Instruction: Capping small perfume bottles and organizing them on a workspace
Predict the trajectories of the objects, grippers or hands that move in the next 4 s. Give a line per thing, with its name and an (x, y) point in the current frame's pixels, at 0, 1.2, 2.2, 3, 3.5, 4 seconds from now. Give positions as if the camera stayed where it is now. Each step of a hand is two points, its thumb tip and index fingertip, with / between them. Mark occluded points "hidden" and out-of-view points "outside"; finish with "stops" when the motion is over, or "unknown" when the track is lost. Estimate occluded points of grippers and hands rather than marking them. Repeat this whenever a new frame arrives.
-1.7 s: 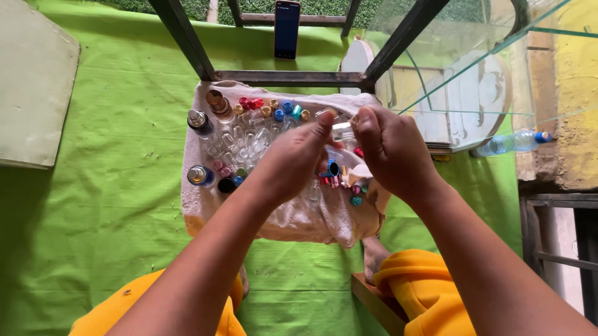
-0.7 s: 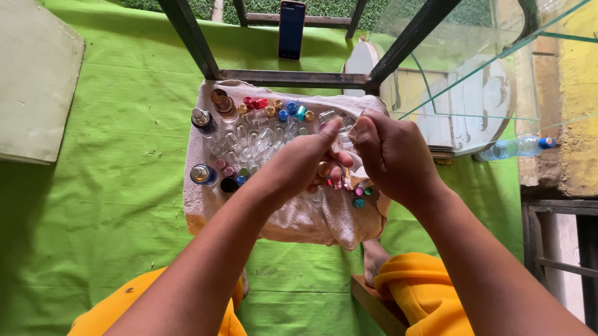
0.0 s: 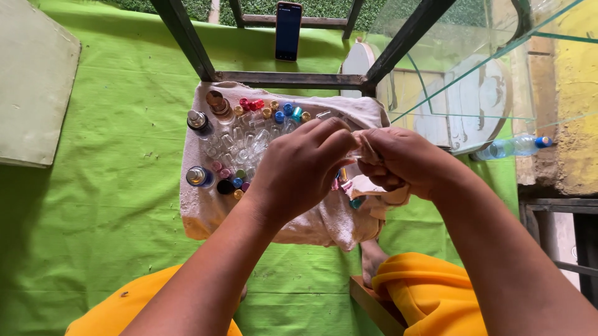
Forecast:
small clear glass perfume bottle: (356, 149) (307, 135) hidden (328, 144) (317, 157) (307, 168)
pale pink wiping cloth: (376, 189) (362, 178) (365, 184) (368, 178) (359, 179) (356, 174)
left hand: (349, 156)/(349, 148) (310, 107)/(306, 124) (335, 132)/(335, 135) (348, 146)/(355, 116) (338, 131)/(338, 131) (335, 129)/(328, 127)
right hand: (354, 134)/(377, 158) (346, 145)/(346, 134) (343, 128)/(340, 149) (356, 122)/(354, 145) (346, 126)/(340, 143) (340, 137)/(336, 130)

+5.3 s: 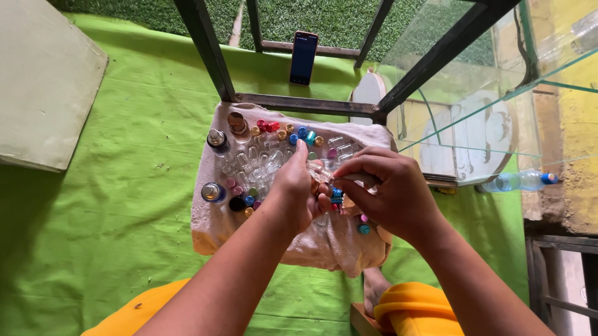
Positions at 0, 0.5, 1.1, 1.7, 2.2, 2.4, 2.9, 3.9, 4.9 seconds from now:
small clear glass perfume bottle: (320, 175) (336, 171) (337, 178) (345, 173) (355, 164) (350, 162) (358, 165) (348, 167) (355, 160)
gold bottle cap: (315, 188) (323, 188) (332, 188) (336, 188) (342, 187) hidden hidden hidden (317, 166)
pale pink wiping cloth: (357, 194) (360, 195) (363, 197) (368, 197) (369, 200) (372, 211) (369, 207) (376, 216) (377, 209)
left hand: (299, 141)/(319, 166) (328, 146)/(337, 177) (327, 146)/(335, 187) (336, 147)/(342, 173) (345, 150)/(349, 166) (352, 160)/(344, 162) (355, 152)/(342, 187) (351, 161)/(334, 166) (345, 160)/(365, 138)
right hand: (338, 179)/(335, 177) (358, 174)/(354, 167) (357, 177)/(352, 178) (366, 172)/(362, 168) (370, 154)/(372, 188) (365, 153)/(374, 187) (366, 151)/(371, 192) (360, 155)/(371, 195) (376, 144)/(377, 183)

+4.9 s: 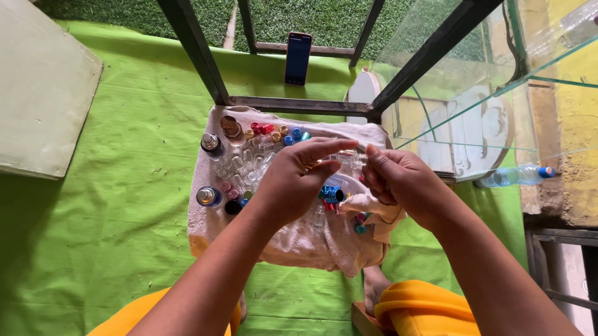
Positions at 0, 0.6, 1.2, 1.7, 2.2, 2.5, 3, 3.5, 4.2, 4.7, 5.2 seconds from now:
small clear glass perfume bottle: (348, 160) (335, 159) (342, 165) (336, 158) (347, 160) (347, 159) (348, 157) (353, 159) (352, 160) (355, 164) (350, 171)
pale pink wiping cloth: (372, 207) (364, 203) (370, 208) (364, 201) (371, 202) (370, 204) (365, 203) (368, 205) (367, 200) (372, 209) (370, 192)
left hand: (337, 160)/(357, 137) (324, 138)/(344, 148) (346, 174)/(354, 150) (322, 138)/(330, 163) (350, 167)/(349, 154) (349, 167)/(358, 145) (343, 152)/(350, 148) (346, 173)/(354, 147) (343, 149)/(356, 163) (340, 181)/(359, 157) (340, 162)/(347, 167)
right hand: (369, 143)/(371, 182) (353, 154)/(351, 173) (365, 146)/(362, 185) (354, 156)/(354, 172) (366, 147)/(369, 181) (375, 137)/(369, 181) (362, 139)/(361, 176) (372, 138)/(369, 172) (366, 143)/(367, 182) (372, 160)/(373, 184) (370, 176)/(368, 159)

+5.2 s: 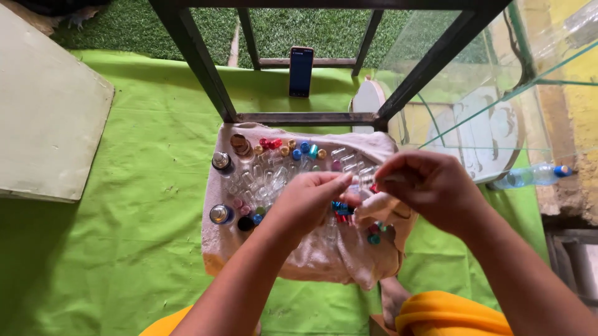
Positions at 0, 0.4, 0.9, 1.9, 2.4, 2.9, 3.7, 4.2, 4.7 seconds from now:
small clear glass perfume bottle: (360, 187) (359, 190) (366, 188) (376, 172) (352, 188) (359, 183) stops
pale pink wiping cloth: (381, 207) (383, 211) (389, 221) (385, 211) (370, 208) (373, 212) (372, 211) (374, 210) (376, 220)
left hand: (350, 179)/(356, 183) (353, 177)/(359, 187) (358, 196)/(373, 177) (336, 164)/(357, 173) (328, 178)/(325, 169) (339, 175)/(326, 172) (347, 186)/(340, 170) (348, 173)/(348, 187) (355, 195)/(355, 179)
right hand: (380, 191)/(378, 174) (384, 197)/(379, 187) (385, 181)/(378, 184) (379, 161)/(376, 163) (349, 205)/(349, 181) (361, 191)/(364, 179) (357, 193)/(358, 178) (359, 189)/(361, 179) (364, 169)/(377, 210)

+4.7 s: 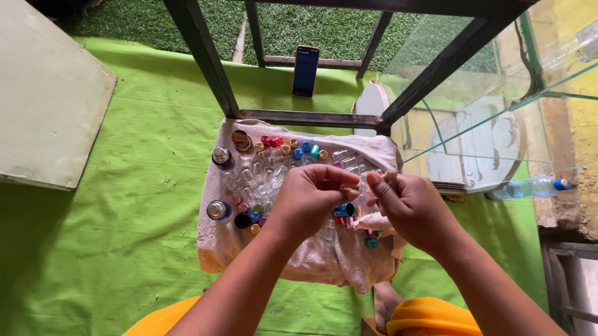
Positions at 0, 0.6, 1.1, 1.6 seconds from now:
small clear glass perfume bottle: (363, 186) (364, 173) (361, 174) (367, 174)
gold bottle cap: (348, 188) (344, 175) (343, 175) (348, 174)
left hand: (357, 196)/(358, 180) (352, 183)/(346, 168) (350, 182)/(344, 167) (354, 181)/(351, 164)
right hand: (368, 170)/(379, 212) (366, 180)/(362, 157) (362, 181)/(360, 161) (373, 175)/(366, 166)

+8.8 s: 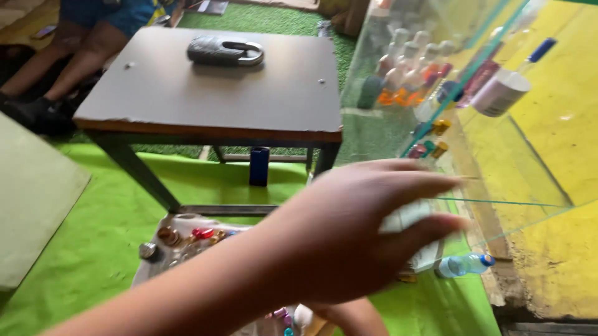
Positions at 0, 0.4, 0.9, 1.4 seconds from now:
pale pink wiping cloth: (308, 319) (311, 319) (287, 311) (290, 314)
left hand: (435, 215)/(433, 175) (181, 288)/(190, 294) (196, 285)/(209, 287) (207, 277)/(209, 264)
right hand: (298, 292)/(299, 305) (300, 283)/(296, 287) (267, 283)/(269, 292) (276, 275)/(273, 273)

